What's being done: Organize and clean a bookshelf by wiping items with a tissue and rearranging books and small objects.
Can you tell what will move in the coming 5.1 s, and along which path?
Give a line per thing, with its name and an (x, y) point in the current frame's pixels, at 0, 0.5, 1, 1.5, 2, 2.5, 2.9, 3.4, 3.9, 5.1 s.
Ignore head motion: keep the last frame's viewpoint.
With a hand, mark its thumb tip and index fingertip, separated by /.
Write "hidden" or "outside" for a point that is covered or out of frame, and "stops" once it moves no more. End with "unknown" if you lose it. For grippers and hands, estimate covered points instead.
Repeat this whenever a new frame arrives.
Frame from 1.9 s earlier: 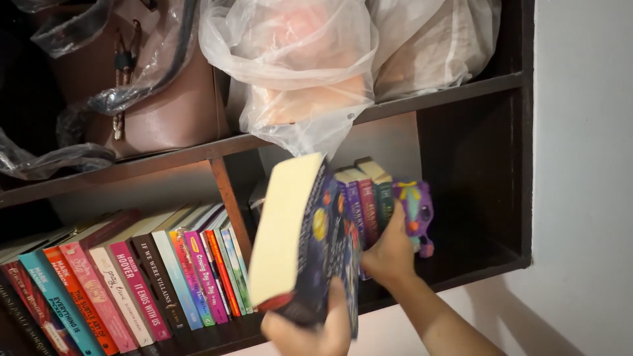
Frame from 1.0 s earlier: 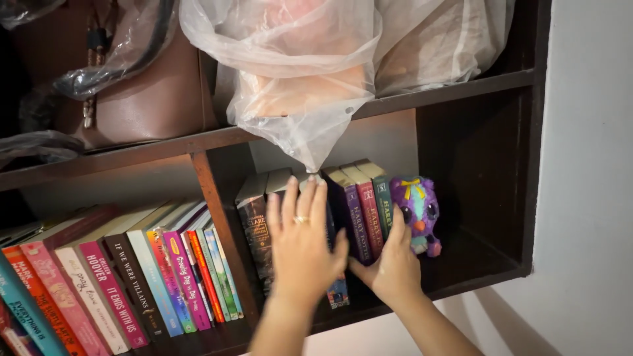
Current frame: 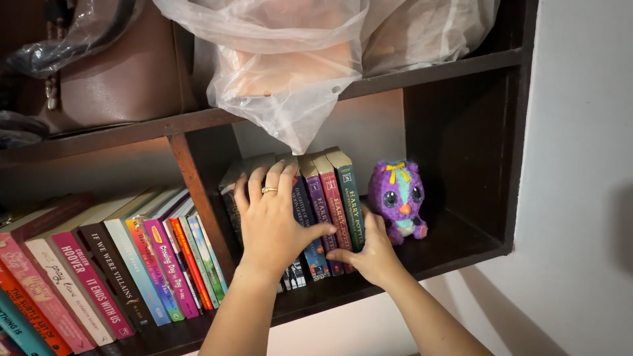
purple plush toy: (399, 200) (399, 200) (397, 197) (386, 203) (390, 201) (390, 203) (383, 204) (367, 219) stops
translucent plastic bag with pink handbag: (280, 38) (280, 38) (280, 38) (280, 38) (280, 38) (280, 38) (284, 37) (277, 41) (277, 36) (267, 34)
left hand: (330, 230)/(293, 167) (360, 211)/(336, 146) (352, 227)/(344, 159) (355, 227)/(344, 157) (367, 219)/(338, 156) (357, 177)/(343, 167) (296, 116)/(291, 106) (289, 127)/(286, 106) (270, 135)/(275, 115) (256, 135)/(256, 112)
right hand: (328, 253)/(361, 197) (328, 252)/(360, 203) (379, 226)/(414, 205) (373, 233)/(400, 210) (375, 234)/(411, 199) (387, 219)/(425, 195) (387, 214)/(417, 197) (382, 211)/(410, 189) (302, 136)/(289, 99) (305, 120)/(293, 107)

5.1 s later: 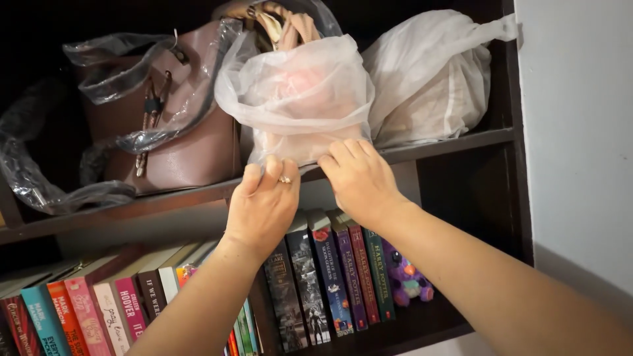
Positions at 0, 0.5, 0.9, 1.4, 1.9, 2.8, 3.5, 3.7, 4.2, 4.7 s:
translucent plastic bag with pink handbag: (302, 99) (299, 96) (292, 117) stops
left hand: (284, 188)/(285, 167) (284, 188)/(282, 177) (258, 219)/(245, 192) outside outside outside outside outside outside outside
right hand: (332, 174)/(322, 162) (333, 176)/(327, 164) (326, 193)/(329, 163) (376, 335)/(396, 293) outside/(407, 323) (281, 349)/(266, 320) (274, 347)/(255, 319) (274, 353)/(254, 323) outside/(285, 320) outside/(283, 332)

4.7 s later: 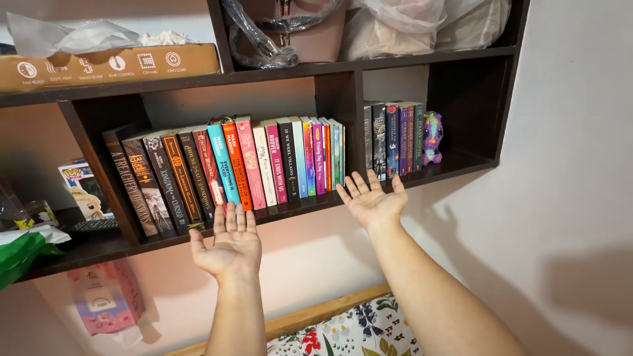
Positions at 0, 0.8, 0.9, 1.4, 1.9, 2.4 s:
right hand: (396, 176)/(368, 168) (388, 179)/(361, 171) (388, 179)/(361, 171) (383, 178)/(357, 172) (375, 180)/(350, 175) (368, 182)/(343, 176)

